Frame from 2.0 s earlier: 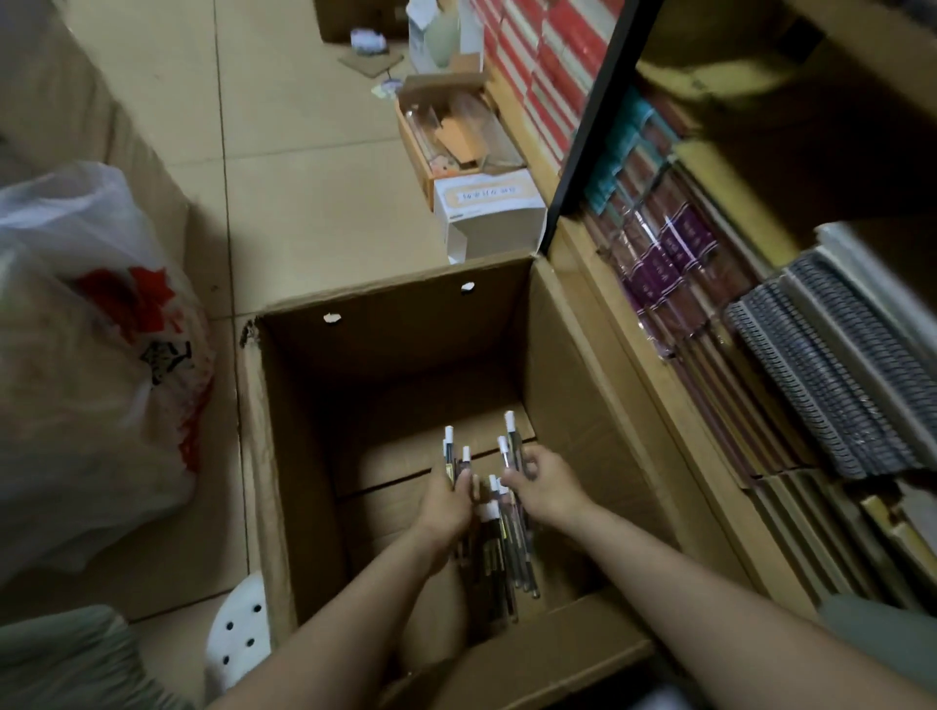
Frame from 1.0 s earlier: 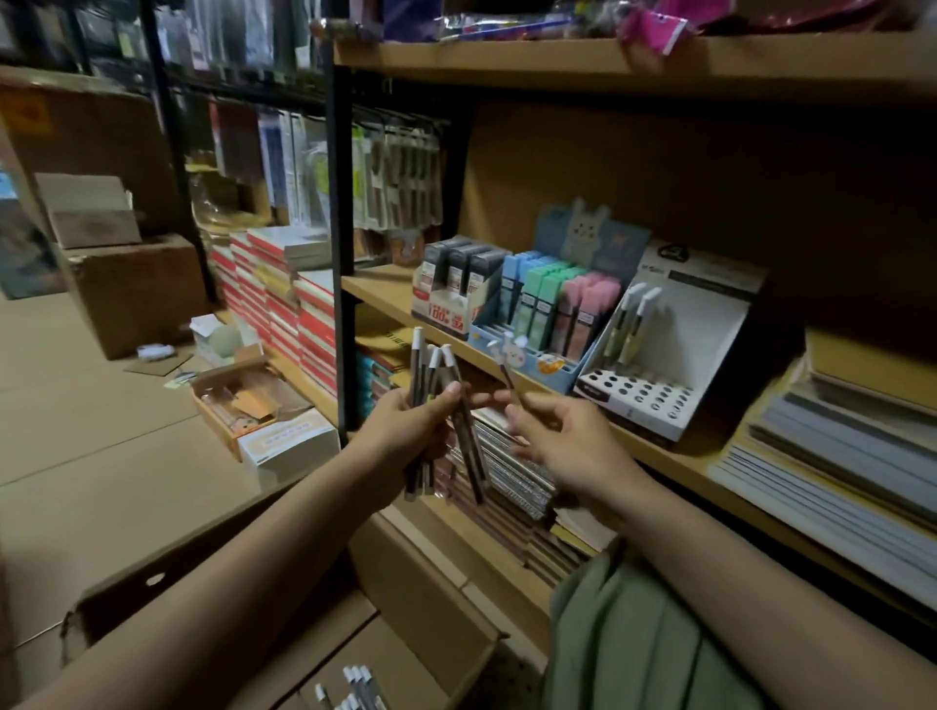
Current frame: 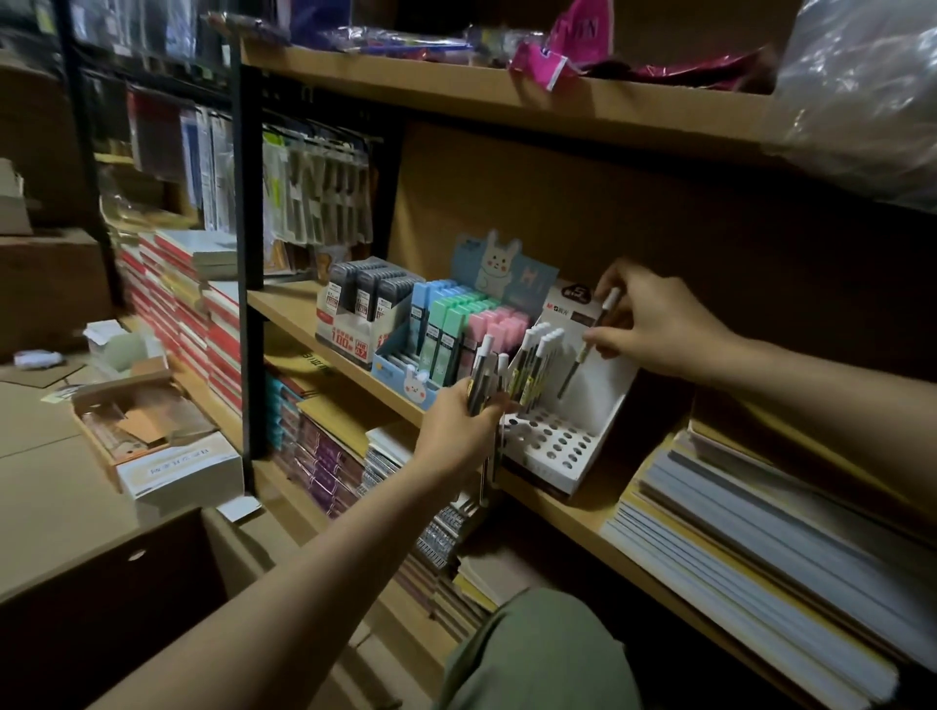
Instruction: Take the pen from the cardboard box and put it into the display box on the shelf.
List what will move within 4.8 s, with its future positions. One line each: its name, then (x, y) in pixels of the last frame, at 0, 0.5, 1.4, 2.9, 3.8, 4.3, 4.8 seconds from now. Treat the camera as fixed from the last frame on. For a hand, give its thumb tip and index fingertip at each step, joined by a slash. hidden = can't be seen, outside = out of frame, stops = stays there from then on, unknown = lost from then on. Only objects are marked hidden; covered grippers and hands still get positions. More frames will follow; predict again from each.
white-capped pen: (589, 344) (570, 357) (571, 360) hidden hidden hidden hidden
white-capped pen: hidden hidden hidden (547, 351) (569, 356) (557, 369) hidden
left hand: (503, 397)/(515, 397) (496, 402)/(505, 399) (499, 399)/(503, 397) (527, 389)/(529, 403) (502, 400)/(513, 417) (502, 402)/(507, 407) (544, 376)/(557, 385)
right hand: (581, 337)/(589, 297) (565, 350)/(564, 329) (583, 312)/(580, 300) (553, 321)/(542, 287) (571, 325)/(588, 318) (567, 334)/(570, 331) (525, 357)/(518, 338)

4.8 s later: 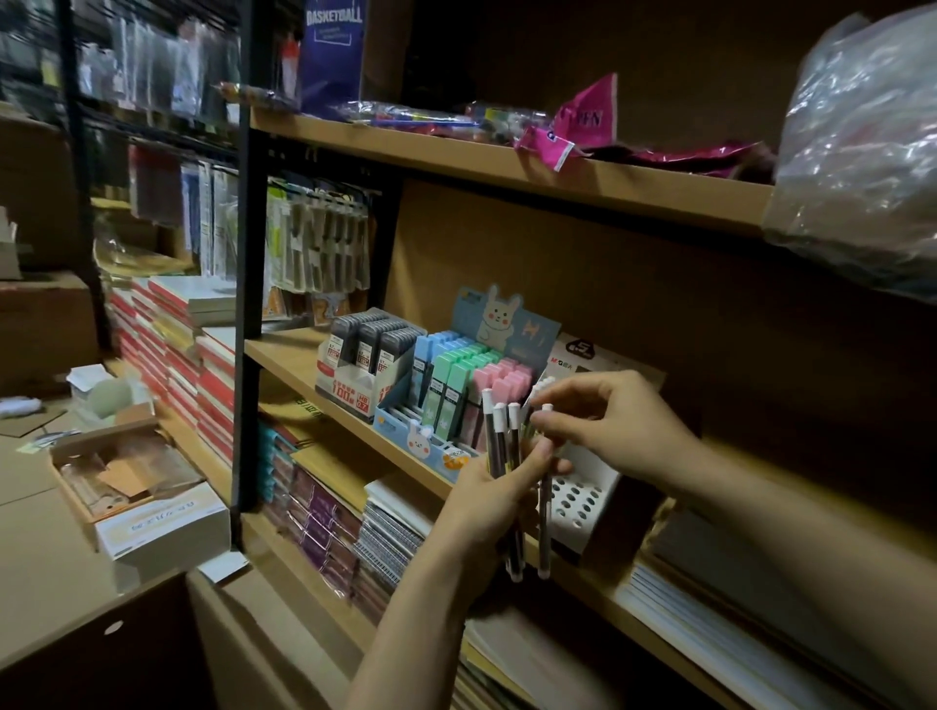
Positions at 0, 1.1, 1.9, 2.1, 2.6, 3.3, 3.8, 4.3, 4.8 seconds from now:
bunch of white-capped pens: (505, 476) (476, 506) (490, 483) (489, 485) (495, 497) (485, 504) (460, 475) (486, 472) (484, 470)
white-capped pen: (545, 486) (572, 415) (553, 426) (553, 428) (556, 427) hidden hidden hidden hidden
left hand: (556, 439)/(568, 447) (487, 481)/(498, 480) (501, 473)/(514, 466) (505, 475)/(519, 476) (518, 471)/(525, 480) (503, 486)/(519, 495) (477, 458)/(487, 454) (499, 474)/(511, 466) (496, 476)/(491, 450)
right hand: (535, 418)/(527, 398) (580, 386)/(581, 364) (557, 396)/(562, 378) (561, 391)/(565, 380) (558, 387)/(565, 380) (570, 375)/(566, 353) (565, 374)/(570, 356) (565, 391)/(574, 381) (560, 393)/(570, 380)

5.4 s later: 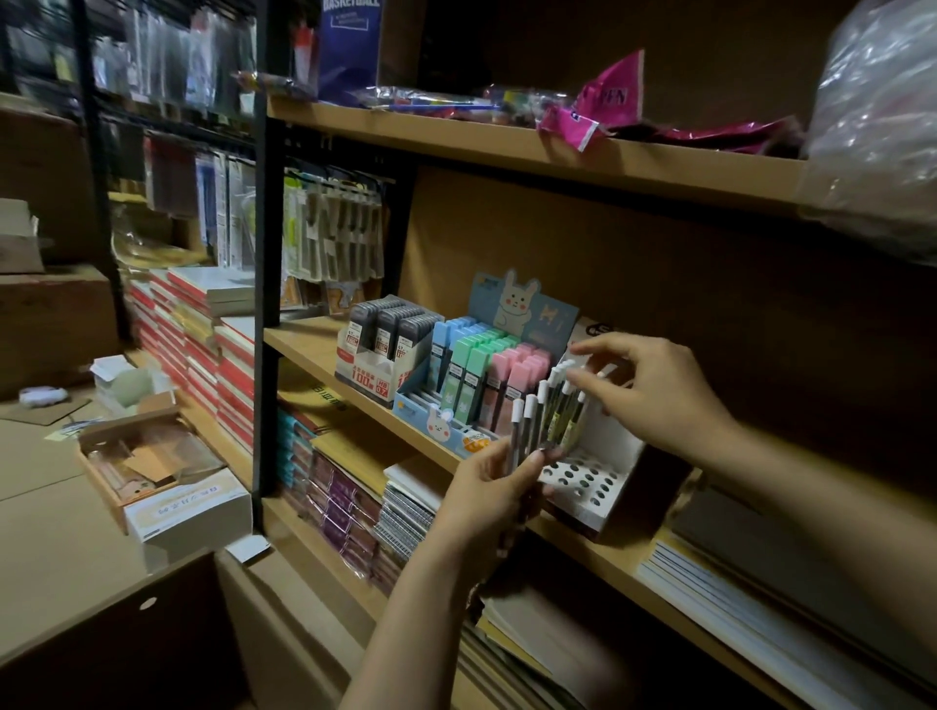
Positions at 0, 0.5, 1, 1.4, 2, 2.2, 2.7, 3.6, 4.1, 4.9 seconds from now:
bunch of white-capped pens: (524, 451) (539, 468) (525, 442) (520, 447) (530, 463) (545, 471) (523, 434) (531, 445) (545, 436) (604, 405)
white-capped pen: hidden (570, 413) (602, 397) (608, 402) hidden hidden hidden hidden hidden hidden
white-capped pen: hidden hidden hidden hidden hidden (560, 446) (612, 393) (596, 412) hidden hidden
left hand: (541, 457)/(555, 446) (561, 447)/(576, 435) (532, 441)/(553, 450) (534, 449)/(540, 442) (550, 452)/(564, 453) (581, 462)/(585, 445) (524, 433)/(552, 438) (532, 460)/(551, 454) (545, 454)/(558, 439) (593, 538)/(590, 481)
right hand: (564, 372)/(565, 343) (574, 383)/(563, 367) (602, 367)/(611, 349) (609, 369)/(618, 361) (604, 377)/(605, 348) (563, 398)/(559, 373) (620, 355)/(616, 340) (601, 385)/(606, 369) (605, 374)/(608, 346) (611, 377)/(601, 358)

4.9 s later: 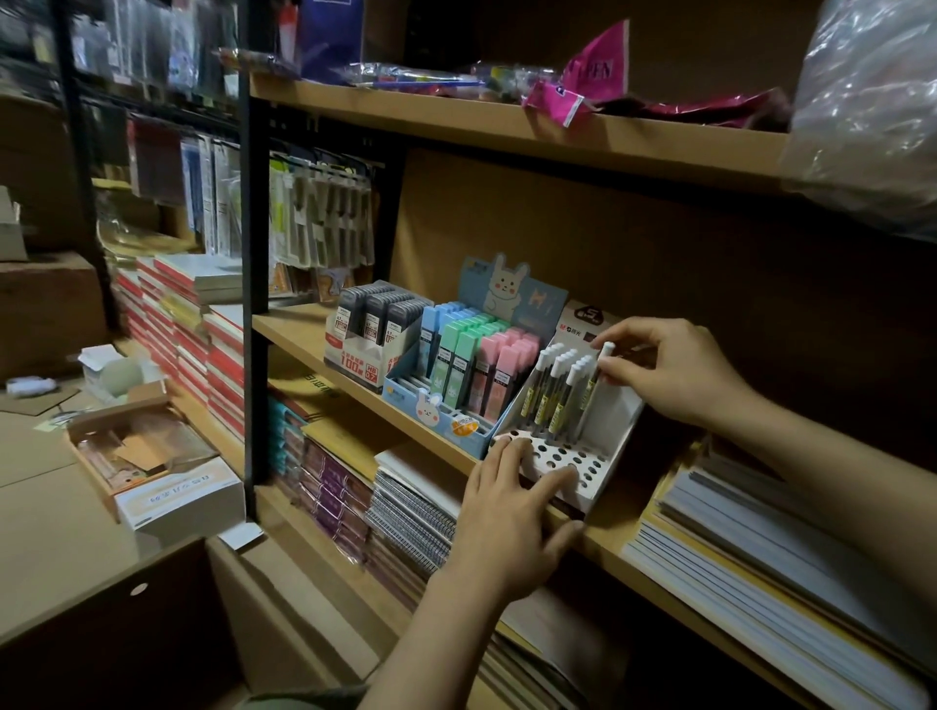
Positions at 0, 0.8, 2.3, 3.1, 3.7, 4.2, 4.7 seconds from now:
bunch of white-capped pens: (591, 386) (583, 405) hidden hidden hidden hidden hidden
bunch of white-capped pens: hidden hidden outside outside (343, 461) (489, 425) (507, 423)
white-capped pen: hidden hidden hidden hidden (395, 447) (628, 366) (591, 390)
left hand: (581, 519)/(578, 463) (548, 508)/(559, 457) outside (166, 707)/(179, 697) (361, 429)/(380, 442) (504, 413)/(507, 419) (522, 427)/(521, 424)
right hand: (599, 359)/(589, 340) (586, 372)/(584, 332) outside outside/(176, 692) (374, 443)/(383, 384) (605, 373)/(622, 303) (581, 384)/(595, 341)

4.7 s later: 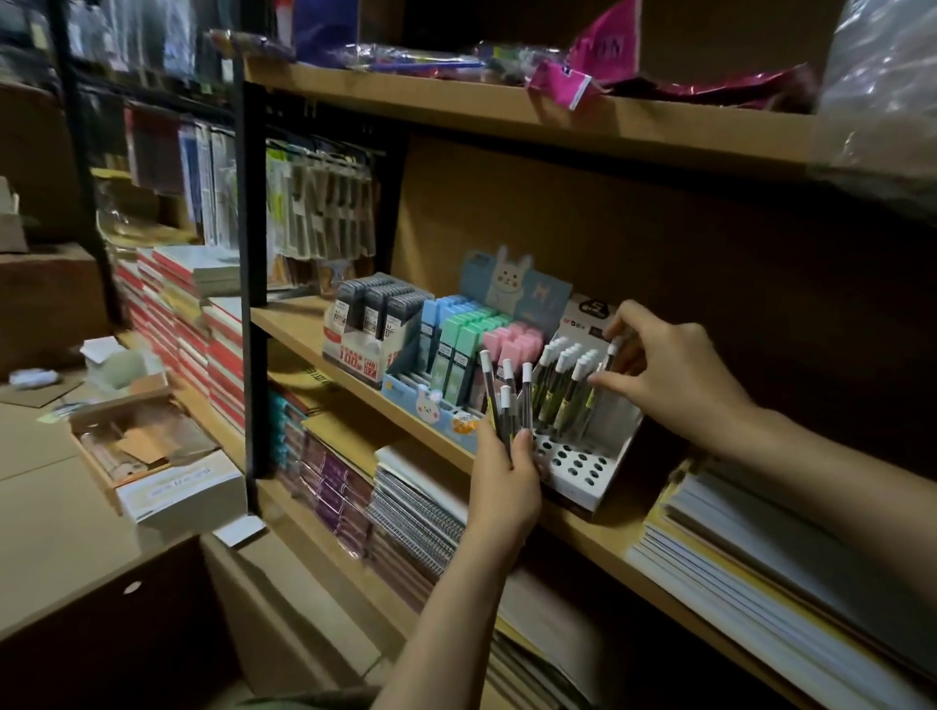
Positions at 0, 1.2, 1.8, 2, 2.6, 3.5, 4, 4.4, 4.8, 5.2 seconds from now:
bunch of white-capped pens: (508, 422) (526, 443) (527, 450) (510, 437) (508, 440) (509, 436) (552, 475) (531, 459) (502, 469) (507, 462)
white-capped pen: hidden hidden (575, 404) (621, 382) (611, 393) (611, 398) hidden hidden hidden hidden
white-capped pen: hidden hidden hidden hidden hidden hidden (571, 452) (583, 420) (612, 394) (613, 397)
left hand: (524, 426)/(523, 423) (538, 424)/(546, 418) (545, 430)/(555, 424) (528, 437)/(532, 427) (526, 444)/(525, 439) (523, 445)/(527, 438) (576, 445)/(594, 444) (556, 448)/(561, 436) (520, 453)/(529, 449) (522, 446)/(534, 440)
right hand: (586, 382)/(601, 337) (579, 342)/(585, 325) (594, 367)/(582, 342) (641, 339)/(629, 311) (622, 359)/(614, 345) (618, 372)/(619, 359) (571, 382)/(559, 359) (589, 379)/(583, 362) (623, 359)/(617, 340) (621, 364)/(619, 345)

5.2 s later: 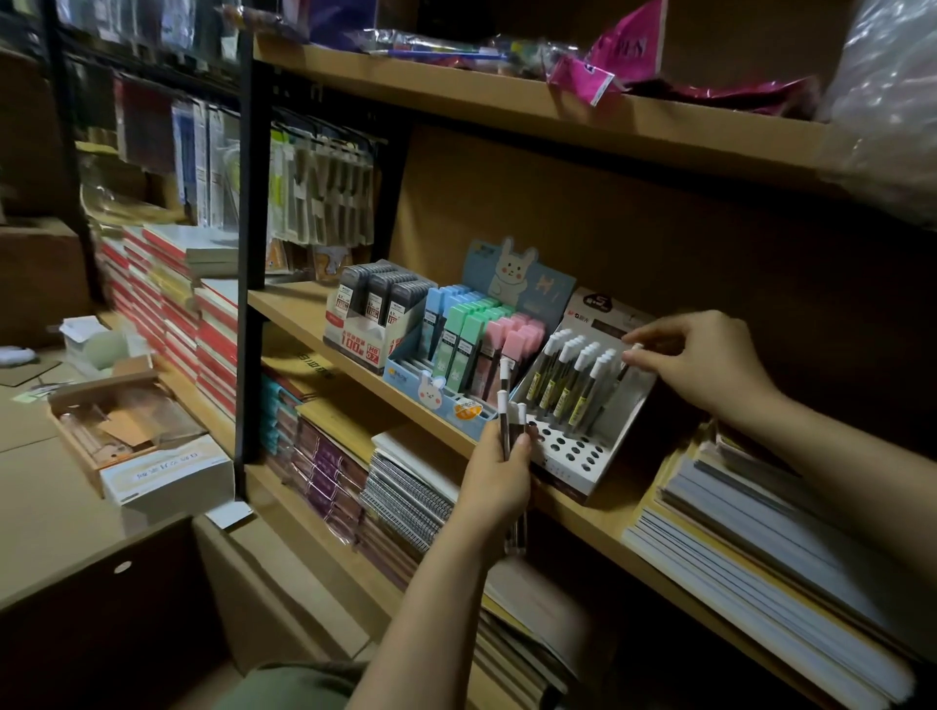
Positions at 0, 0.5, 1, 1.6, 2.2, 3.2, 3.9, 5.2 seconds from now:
bunch of white-capped pens: (511, 447) (521, 455) (546, 458) (512, 419) (511, 421) (538, 451) (537, 438) (519, 426)
white-capped pen: hidden hidden (587, 410) (624, 371) (607, 391) hidden hidden hidden
white-capped pen: hidden hidden hidden hidden hidden hidden (582, 398) (616, 395)
left hand: (526, 431)/(536, 425) (535, 437)/(547, 434) (569, 437)/(590, 443) (528, 425)/(543, 435) (525, 427)/(537, 421) (565, 433)/(581, 443) (567, 435)/(582, 436) (525, 428)/(540, 425)
right hand: (623, 355)/(621, 337) (610, 354)/(618, 330) (590, 363)/(577, 346) (636, 336)/(636, 315) (615, 362)/(618, 346) (559, 374)/(556, 361) (591, 370)/(583, 356) (623, 366)/(628, 357)

